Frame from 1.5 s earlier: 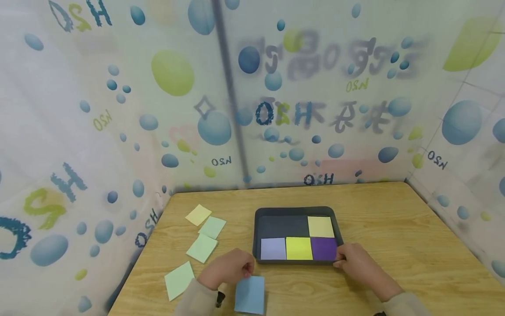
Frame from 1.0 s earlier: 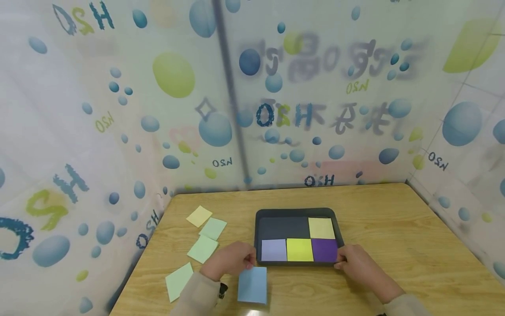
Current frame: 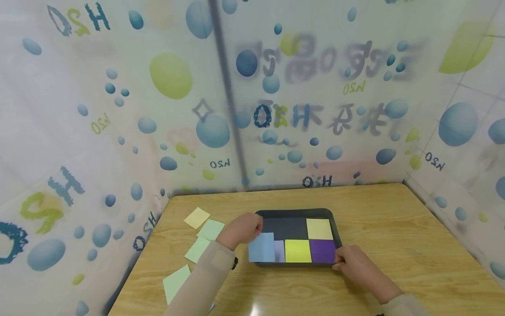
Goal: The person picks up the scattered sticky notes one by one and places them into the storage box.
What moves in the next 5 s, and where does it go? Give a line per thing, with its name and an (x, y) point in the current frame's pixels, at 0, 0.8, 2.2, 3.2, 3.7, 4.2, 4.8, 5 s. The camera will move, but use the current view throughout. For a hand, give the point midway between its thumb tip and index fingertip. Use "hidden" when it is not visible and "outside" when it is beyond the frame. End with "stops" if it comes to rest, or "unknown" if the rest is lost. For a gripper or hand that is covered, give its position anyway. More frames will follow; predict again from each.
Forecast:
blue sticky note: (261, 248) (270, 230) stops
left hand: (254, 232) (262, 218) (264, 216) (264, 216) (265, 218) (264, 220) (257, 228) (251, 234)

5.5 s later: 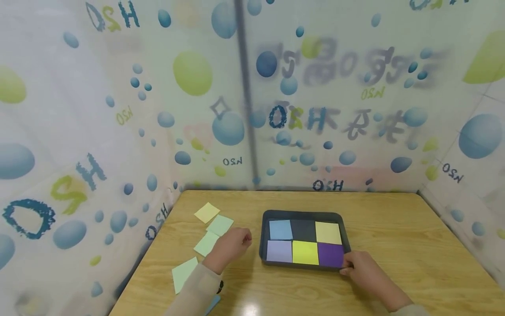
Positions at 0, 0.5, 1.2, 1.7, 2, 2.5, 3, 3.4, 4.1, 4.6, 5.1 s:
blue sticky note: (212, 304) (212, 304) (212, 304) (209, 296) (208, 297) (208, 294) (217, 282) (227, 270) (240, 254) (254, 240) (264, 232)
left hand: (246, 243) (232, 271) (218, 291) (211, 299) (211, 298) (212, 282) (218, 269) (224, 257) (237, 242) (250, 228) (259, 220)

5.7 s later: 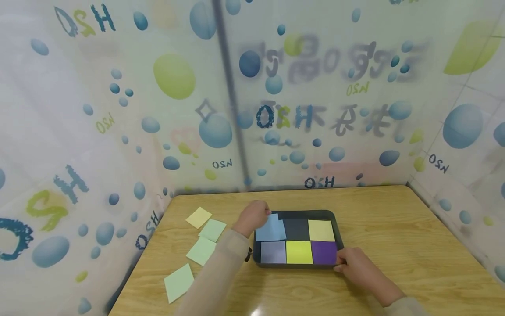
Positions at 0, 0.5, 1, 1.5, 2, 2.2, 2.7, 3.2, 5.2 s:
blue sticky note: (267, 227) (273, 227) (276, 227) (278, 229) (279, 232) (281, 233) (277, 235) (269, 231) (269, 231)
left hand: (265, 214) (270, 214) (270, 213) (277, 219) (280, 225) (281, 231) (276, 234) (274, 231) (215, 246)

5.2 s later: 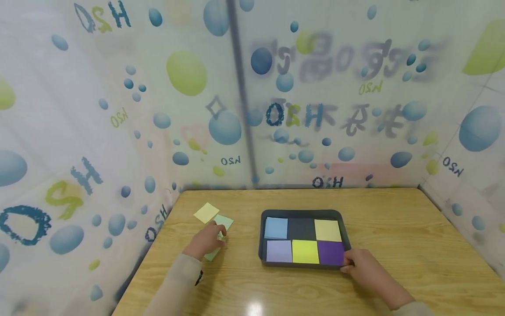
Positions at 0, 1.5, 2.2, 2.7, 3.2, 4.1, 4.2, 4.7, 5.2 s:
light green sticky note: (211, 250) (209, 248) (214, 247) (229, 240) (239, 233) (261, 225) (263, 225) (274, 225) (283, 226)
left hand: (222, 241) (213, 238) (218, 235) (230, 228) (241, 220) (262, 214) (265, 213) (275, 213) (285, 215)

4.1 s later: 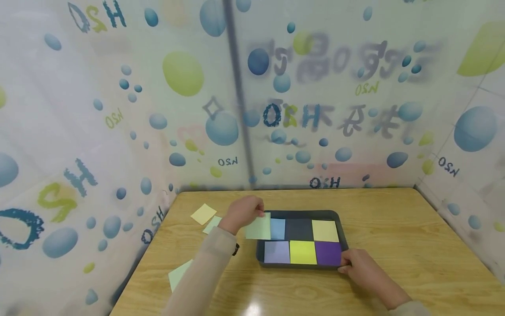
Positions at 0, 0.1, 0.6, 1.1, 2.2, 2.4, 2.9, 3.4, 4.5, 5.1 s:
light green sticky note: (258, 226) (261, 226) (271, 226) (281, 226) (296, 227) stops
left hand: (259, 215) (262, 214) (272, 214) (282, 216) (297, 217) stops

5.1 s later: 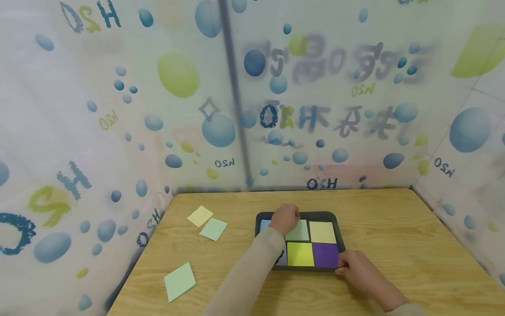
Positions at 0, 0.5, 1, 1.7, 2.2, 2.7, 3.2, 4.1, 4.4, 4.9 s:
left hand: (295, 219) (294, 218) (286, 215) (261, 214) (243, 220) (223, 223) (218, 226) (218, 223) (216, 221) (218, 211)

